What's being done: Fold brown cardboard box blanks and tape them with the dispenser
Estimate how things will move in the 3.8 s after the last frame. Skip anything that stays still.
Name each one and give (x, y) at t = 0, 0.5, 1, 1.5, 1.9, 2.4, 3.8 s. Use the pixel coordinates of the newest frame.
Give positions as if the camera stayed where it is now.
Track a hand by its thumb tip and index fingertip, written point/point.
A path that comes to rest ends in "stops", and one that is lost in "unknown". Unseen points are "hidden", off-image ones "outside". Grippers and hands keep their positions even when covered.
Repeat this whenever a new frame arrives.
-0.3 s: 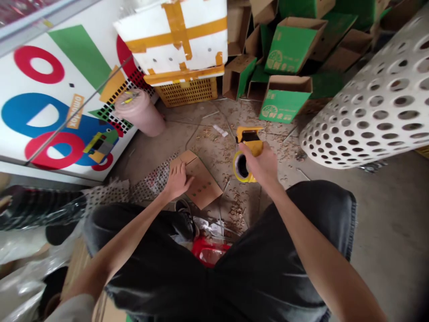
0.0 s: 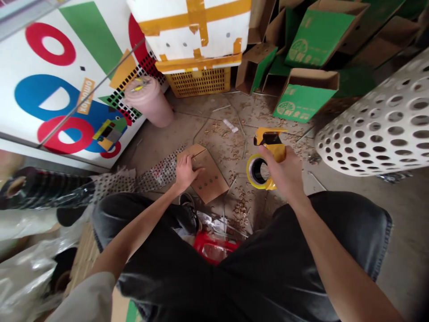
yellow tape dispenser: (267, 158) (269, 161) (266, 163) (263, 167) (261, 168) (259, 168) (256, 170)
left hand: (203, 166)/(193, 154) (199, 164)/(189, 151) (189, 154)/(189, 155) (199, 165)/(190, 152) (189, 155)/(189, 153) (188, 157)/(188, 151) (204, 168)/(191, 152)
right hand: (261, 147)/(272, 154) (261, 150)/(274, 157) (258, 154)/(271, 160) (254, 159)/(268, 163) (250, 160)/(266, 164) (249, 162)/(264, 165) (247, 166)/(262, 166)

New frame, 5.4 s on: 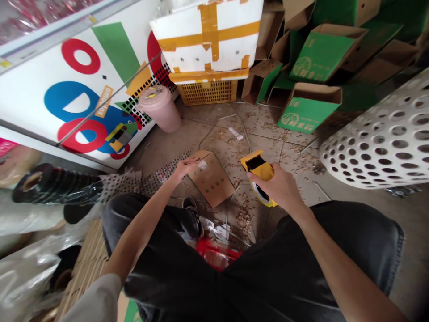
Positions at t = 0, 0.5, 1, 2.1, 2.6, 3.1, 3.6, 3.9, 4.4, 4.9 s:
brown cardboard box: (211, 179) (214, 183) (217, 192) (207, 194) (209, 196) (208, 190) (209, 194) (211, 188) (212, 194) (215, 194)
yellow tape dispenser: (260, 177) (260, 177) (242, 182) (211, 179) (207, 170) (218, 193) (204, 164) (214, 200) (202, 164) (248, 159)
left hand: (198, 163)/(200, 159) (214, 189)/(202, 169) (217, 199)/(212, 184) (196, 174)/(191, 172) (197, 173)/(194, 171) (197, 173)/(193, 172) (197, 173)/(193, 172) (199, 174)/(194, 173) (197, 174)/(194, 172) (214, 182)/(204, 172)
right hand: (250, 173)/(264, 174) (250, 174)/(264, 175) (235, 188)/(249, 185) (202, 181)/(216, 178) (199, 172)/(212, 169) (208, 192)/(223, 188) (196, 166)/(209, 162) (202, 201)/(217, 198) (197, 160)/(206, 162) (241, 146)/(252, 150)

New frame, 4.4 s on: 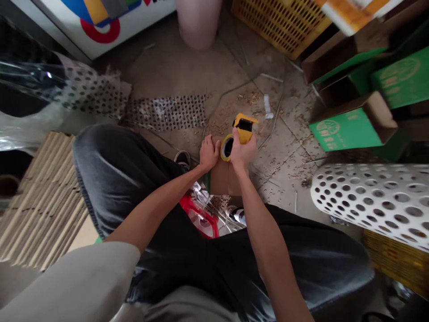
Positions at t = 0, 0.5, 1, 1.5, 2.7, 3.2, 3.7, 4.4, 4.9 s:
brown cardboard box: (225, 170) (230, 173) (239, 205) (234, 199) hidden (230, 198) (230, 198) (232, 200) (233, 201)
yellow tape dispenser: (239, 136) (327, 183) (373, 195) (296, 192) (236, 180) (241, 155) (240, 153) (313, 177) (316, 186)
left hand: (220, 141)/(215, 135) (237, 162)/(231, 143) (241, 198)/(228, 191) (225, 220)/(229, 181) unknown
right hand: (238, 129)/(243, 134) (345, 169)/(337, 173) (396, 186)/(373, 192) (293, 185)/(299, 187) (233, 178)/(241, 176) (237, 153)/(246, 154) (236, 150)/(244, 152) (318, 167)/(313, 172) (319, 174)/(318, 180)

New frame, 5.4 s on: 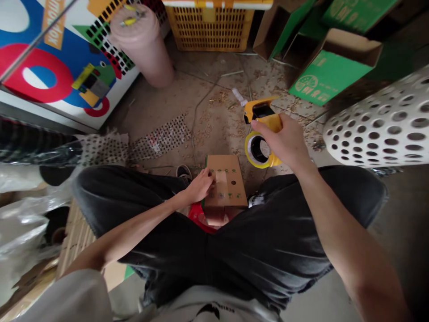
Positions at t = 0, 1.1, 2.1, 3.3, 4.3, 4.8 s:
yellow tape dispenser: (263, 132) (258, 139) (254, 141) (251, 143) (250, 146) (248, 146)
right hand: (254, 121)/(266, 128) (247, 131)/(260, 134) (243, 135)/(255, 136) (240, 138)/(254, 140) (240, 140)/(253, 141) (239, 142)/(253, 143)

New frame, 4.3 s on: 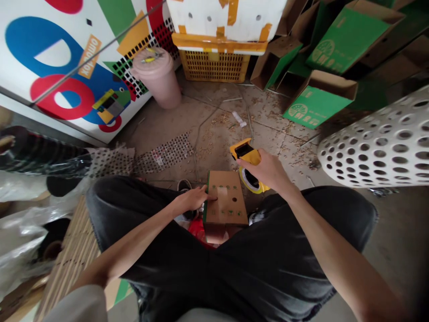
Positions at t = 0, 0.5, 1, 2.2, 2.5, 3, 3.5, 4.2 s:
left hand: (205, 199)/(213, 199) (205, 202)/(212, 204) (210, 199)/(211, 202) (210, 205)/(211, 206) (211, 204)/(214, 206) (208, 202)/(213, 206) (208, 207)/(217, 206) (212, 209)/(216, 199)

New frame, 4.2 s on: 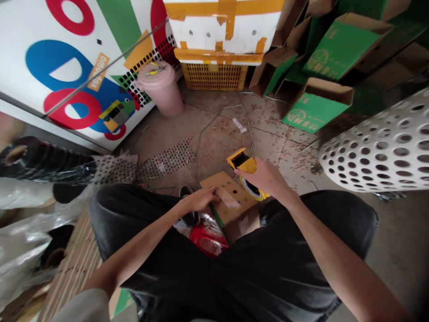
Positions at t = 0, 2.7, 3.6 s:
brown cardboard box: (231, 206) hidden (222, 177)
yellow tape dispenser: (245, 172) (251, 181) (258, 170)
right hand: (237, 170)/(250, 168) (243, 172)/(253, 172) (249, 165)/(262, 166)

